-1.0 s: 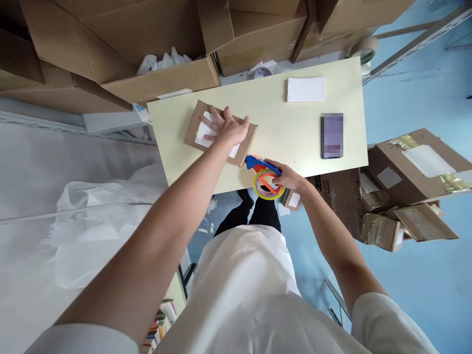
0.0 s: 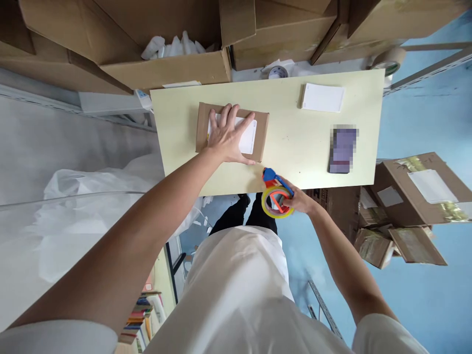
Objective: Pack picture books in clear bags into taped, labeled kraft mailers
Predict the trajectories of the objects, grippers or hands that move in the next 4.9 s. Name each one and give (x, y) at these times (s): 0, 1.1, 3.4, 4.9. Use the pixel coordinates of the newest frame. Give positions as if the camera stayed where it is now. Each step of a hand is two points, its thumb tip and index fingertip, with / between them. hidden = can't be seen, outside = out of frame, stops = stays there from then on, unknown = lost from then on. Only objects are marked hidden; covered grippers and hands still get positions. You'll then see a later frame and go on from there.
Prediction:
small kraft cardboard box: (232, 133) (234, 136) (258, 143) (256, 144)
white adhesive label: (323, 97) (323, 97) (323, 97) (314, 93)
left hand: (253, 165)/(253, 115) (210, 145)/(206, 139) (235, 145)/(217, 119) (323, 84)/(310, 74)

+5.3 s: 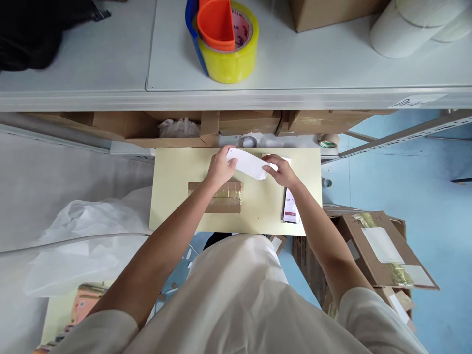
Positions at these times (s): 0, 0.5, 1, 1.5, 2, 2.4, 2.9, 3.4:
white adhesive label: (249, 163) (243, 169) (243, 170) (231, 165) (226, 198) (186, 236) (143, 268) (135, 274)
left hand: (235, 160)/(236, 147) (255, 164)/(255, 172) (252, 160)/(254, 165) (236, 154)/(239, 157) (218, 197)/(217, 175) (174, 244)/(182, 231) (121, 293)/(144, 276) (120, 303)/(139, 292)
right hand: (264, 167)/(262, 166) (260, 168)/(258, 171) (264, 170)/(263, 167) (288, 166)/(277, 159) (240, 192)/(244, 181) (184, 253)/(182, 238) (151, 285)/(138, 278) (145, 296)/(133, 291)

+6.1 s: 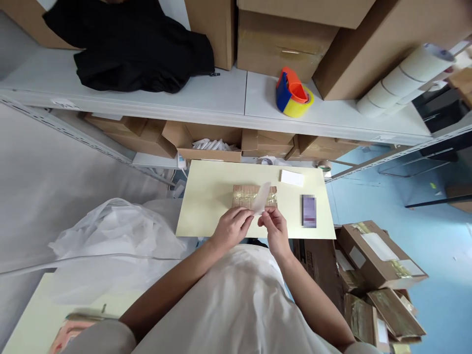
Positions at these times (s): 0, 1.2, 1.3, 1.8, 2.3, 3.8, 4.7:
small kraft cardboard box: (253, 197) (253, 197) (253, 197) (256, 198) (257, 197) (267, 215) outside
white adhesive label: (261, 200) (257, 200) (257, 197) (255, 196) (256, 196) (268, 214) outside
left hand: (251, 217)/(255, 216) (243, 199)/(241, 197) (242, 198)/(240, 192) (241, 197)/(238, 192) (244, 198)/(245, 194) (253, 207)/(249, 198) (446, 306)/(436, 276)
right hand: (264, 212)/(262, 213) (271, 197)/(272, 195) (270, 195)/(272, 191) (268, 196)/(269, 194) (270, 200)/(270, 192) (290, 224)/(290, 220) outside

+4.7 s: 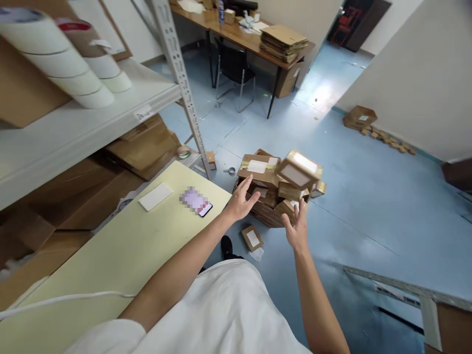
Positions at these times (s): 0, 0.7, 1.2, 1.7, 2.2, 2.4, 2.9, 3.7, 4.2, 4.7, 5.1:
small pink picture book: outside outside outside outside outside outside outside outside outside (78, 338) (83, 333)
left hand: (257, 192)/(251, 175) outside outside outside outside outside outside outside outside outside outside
right hand: (283, 215)/(301, 198) (81, 326)/(83, 306) outside outside outside outside outside outside outside outside/(54, 336) (31, 335)/(55, 313)

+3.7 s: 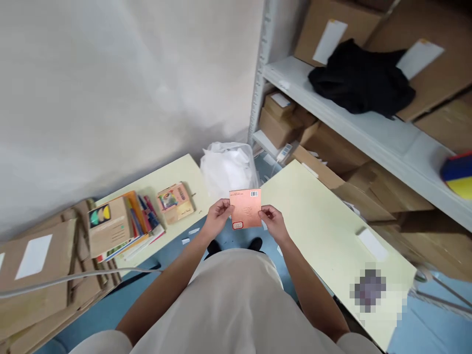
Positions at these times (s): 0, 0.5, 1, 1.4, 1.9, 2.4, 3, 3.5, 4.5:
small pink picture book: (246, 208) (313, 219) (326, 220) (329, 223) (341, 232) (341, 235) (346, 238) (346, 231) (316, 213)
left hand: (235, 206)/(233, 207) (311, 218)/(310, 213) (318, 220)/(313, 216) (321, 218)/(315, 215) (339, 216)/(340, 229) (336, 231)/(331, 228) (337, 229)/(329, 228) (342, 226)/(335, 226) (312, 212)/(309, 206)
right hand: (259, 212)/(260, 212) (340, 226)/(334, 226) (348, 228)/(348, 223) (367, 225)/(362, 225) (376, 232)/(371, 228) (384, 240)/(371, 233) (384, 245)/(378, 239) (375, 227)/(367, 221) (326, 222)/(323, 215)

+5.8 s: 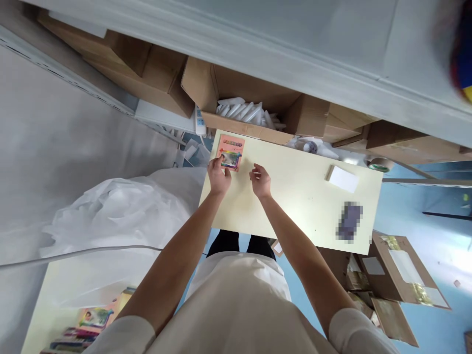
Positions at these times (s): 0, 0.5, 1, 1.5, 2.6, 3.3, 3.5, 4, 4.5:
orange and blue tape dispenser with yellow tape: (462, 59) (462, 59) outside outside (330, 214) (332, 213) (338, 217) (358, 240) (330, 273)
left hand: (226, 169)/(225, 157) (357, 161)/(359, 148) unknown
right hand: (251, 172)/(253, 165) (426, 175)/(417, 163) outside outside (329, 222)/(333, 215) (328, 221)/(333, 213) (331, 225)/(341, 214) (311, 233)/(321, 215) (233, 267)/(229, 252)

